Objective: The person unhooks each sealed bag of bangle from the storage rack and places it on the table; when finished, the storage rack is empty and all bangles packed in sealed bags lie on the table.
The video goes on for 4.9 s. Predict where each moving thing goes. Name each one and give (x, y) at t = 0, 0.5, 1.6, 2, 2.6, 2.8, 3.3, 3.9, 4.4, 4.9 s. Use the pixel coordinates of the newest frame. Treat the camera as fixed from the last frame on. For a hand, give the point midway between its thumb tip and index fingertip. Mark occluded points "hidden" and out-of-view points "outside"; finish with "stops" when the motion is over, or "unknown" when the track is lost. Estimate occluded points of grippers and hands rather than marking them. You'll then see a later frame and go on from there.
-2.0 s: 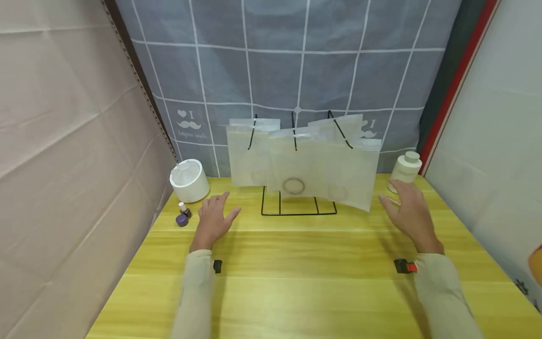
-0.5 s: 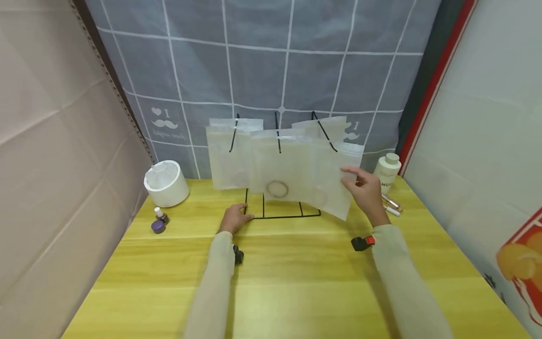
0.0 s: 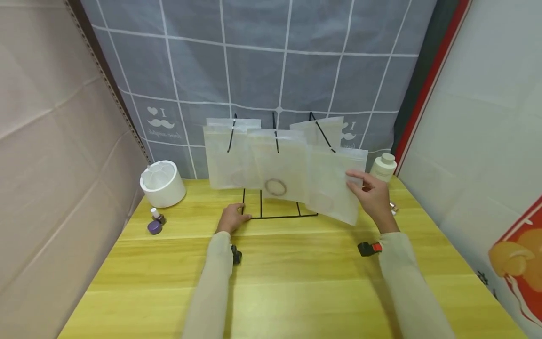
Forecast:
sealed bag with pink bangle: (335, 184) (337, 185) (413, 262) (414, 258) (417, 252) (417, 252) (417, 253) (416, 246) stops
sealed bag with pale bangle: (321, 136) (321, 136) (321, 136) (321, 136) (321, 136) (321, 136) (321, 136) (321, 136) (321, 136) (301, 148)
right hand: (349, 178) (354, 178) (427, 240) (428, 245) (430, 244) (430, 243) (431, 243) (416, 212) (350, 167) (333, 152)

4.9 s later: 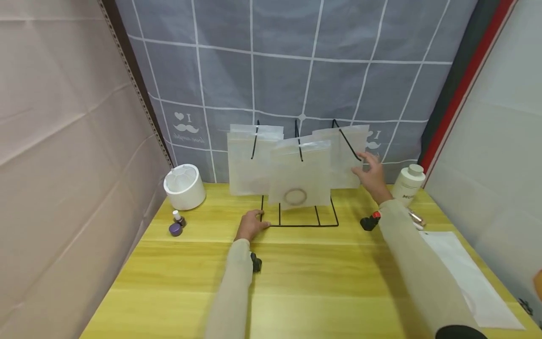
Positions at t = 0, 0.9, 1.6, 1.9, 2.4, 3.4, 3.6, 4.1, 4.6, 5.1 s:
sealed bag with pale bangle: (342, 157) (343, 165) (355, 178) (360, 183) (370, 189) (400, 261) (400, 261) (401, 263) (404, 262) (399, 263)
right hand: (357, 160) (353, 163) (366, 180) (371, 185) (385, 189) (406, 250) (407, 256) (409, 260) (410, 259) (400, 234)

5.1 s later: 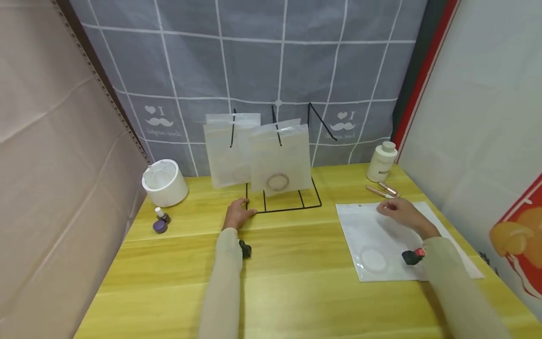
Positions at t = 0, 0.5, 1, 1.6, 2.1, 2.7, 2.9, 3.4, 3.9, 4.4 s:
sealed bag with dark brown bangle: (280, 161) (280, 161) (280, 164) (282, 169) (286, 178) (302, 196) (315, 223) (326, 245) stops
right hand: (378, 211) (314, 166) (297, 161) (297, 166) (302, 175) (323, 192) (330, 209) (338, 233) stops

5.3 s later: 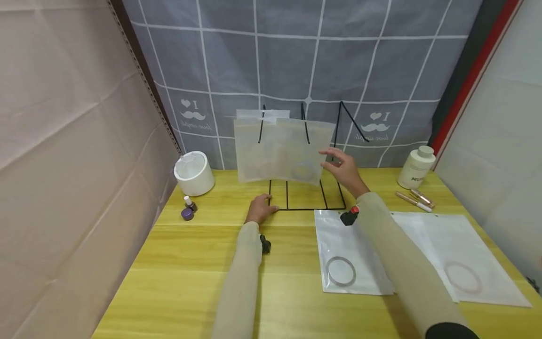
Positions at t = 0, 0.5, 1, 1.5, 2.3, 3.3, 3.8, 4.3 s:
sealed bag with blue-grey bangle: (304, 152) (304, 153) (306, 160) (314, 173) (318, 244) (298, 251) stops
right hand: (322, 158) (316, 157) (319, 162) (329, 175) (328, 226) (309, 241) unknown

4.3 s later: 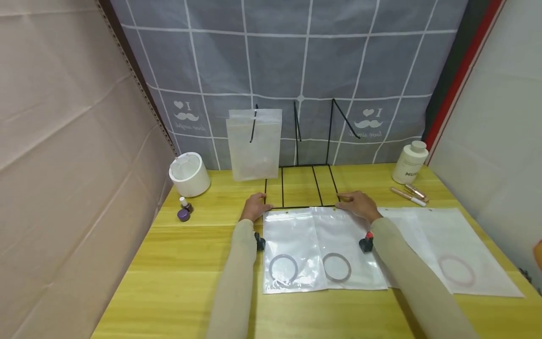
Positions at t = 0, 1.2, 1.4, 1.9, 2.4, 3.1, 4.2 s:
sealed bag with light pink bangle: (254, 149) (254, 149) (255, 150) (258, 153) (256, 164) (245, 194) (237, 253)
left hand: (269, 202) (231, 146) (237, 146) (248, 151) (242, 158) (226, 188) (221, 238)

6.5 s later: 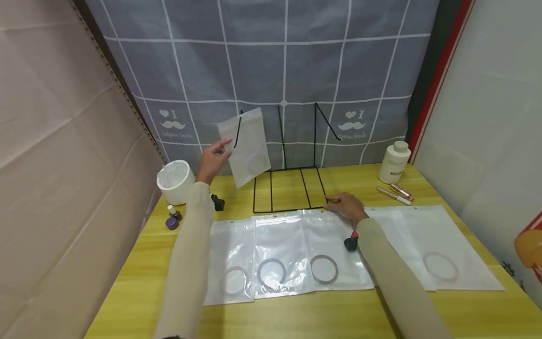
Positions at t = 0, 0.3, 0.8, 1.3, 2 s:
sealed bag with lavender bangle: (246, 147) (242, 148) (242, 168) (233, 188) (184, 271)
left hand: (230, 145) (232, 144) (228, 157) (216, 178) (171, 250)

